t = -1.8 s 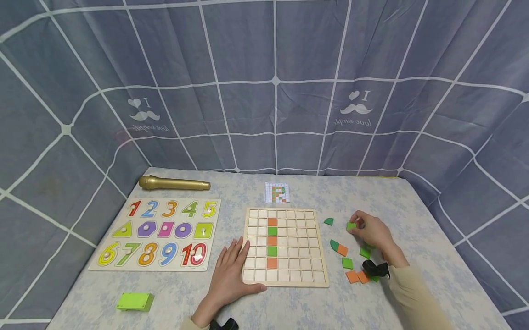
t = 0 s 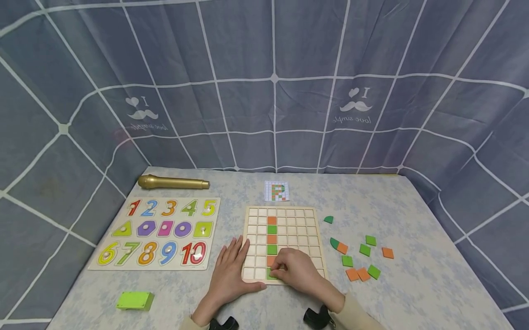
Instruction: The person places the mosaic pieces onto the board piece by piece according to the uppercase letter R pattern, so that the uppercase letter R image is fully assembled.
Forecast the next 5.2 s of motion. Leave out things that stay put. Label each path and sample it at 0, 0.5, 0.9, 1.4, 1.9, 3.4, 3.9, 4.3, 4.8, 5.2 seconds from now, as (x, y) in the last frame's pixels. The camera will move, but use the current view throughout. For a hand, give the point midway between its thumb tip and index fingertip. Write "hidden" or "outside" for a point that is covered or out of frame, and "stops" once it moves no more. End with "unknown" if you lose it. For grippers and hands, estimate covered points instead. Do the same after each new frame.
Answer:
light green square tile: (370, 240) (370, 240) (370, 240) (370, 240) (370, 240) (370, 240) (373, 241) (352, 229) (297, 221) (281, 221)
right hand: (268, 275) (270, 274) (298, 246) (341, 226) (364, 226) (368, 241) (371, 243) (351, 233) (296, 221) (279, 220)

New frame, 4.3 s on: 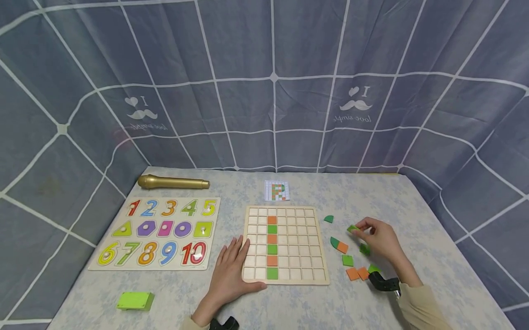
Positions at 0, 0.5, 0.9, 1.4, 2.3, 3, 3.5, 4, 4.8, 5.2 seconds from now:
light green square tile: (352, 228) (297, 221) (281, 221) stops
right hand: (351, 232) (296, 221) (280, 220) (279, 222) (294, 215) (352, 221) (374, 233) (379, 239) (384, 254) (385, 257)

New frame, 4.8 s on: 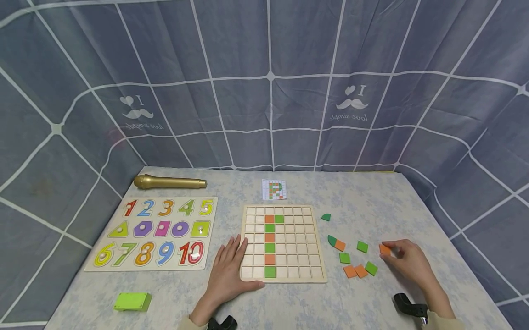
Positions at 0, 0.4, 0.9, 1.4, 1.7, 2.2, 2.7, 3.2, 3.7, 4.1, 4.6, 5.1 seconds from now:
orange square tile: (385, 250) (385, 250) (373, 239) (319, 218) (297, 218) (289, 218) stops
right hand: (381, 252) (382, 254) (369, 242) (317, 221) (295, 218) (287, 218) (286, 219) (287, 219) (298, 212) (312, 207) (319, 209) (321, 213)

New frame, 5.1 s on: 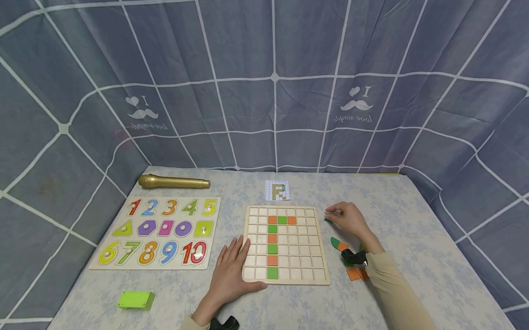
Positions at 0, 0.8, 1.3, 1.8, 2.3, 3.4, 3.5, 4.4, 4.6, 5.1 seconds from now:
dark green quarter-circle tile: (328, 219) (330, 219) (333, 219) (311, 218) (300, 219) stops
right hand: (324, 215) (327, 221) (331, 222) (310, 221) (298, 220) (301, 224) (302, 224) (342, 224) (347, 228) (356, 239)

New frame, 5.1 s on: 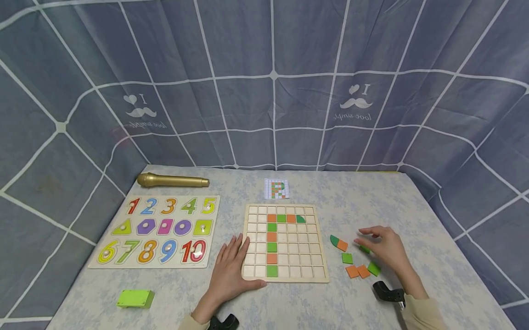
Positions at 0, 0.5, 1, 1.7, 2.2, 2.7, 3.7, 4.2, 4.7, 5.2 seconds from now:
light green square tile: (365, 248) (365, 245) (365, 245) (352, 238) (310, 228) (301, 227) stops
right hand: (355, 237) (358, 244) (361, 249) (348, 242) (308, 228) (299, 226) (299, 228) (306, 228) (320, 230) (327, 235)

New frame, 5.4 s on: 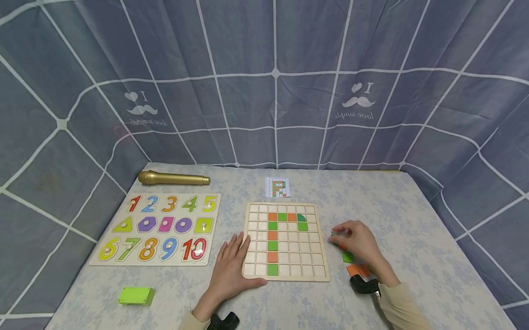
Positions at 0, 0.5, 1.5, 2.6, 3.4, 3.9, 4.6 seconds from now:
dark green quarter-circle tile: (334, 240) (334, 238) (316, 233) (303, 236) stops
right hand: (329, 236) (331, 242) (315, 236) (298, 236) (317, 236) (336, 245) (342, 255)

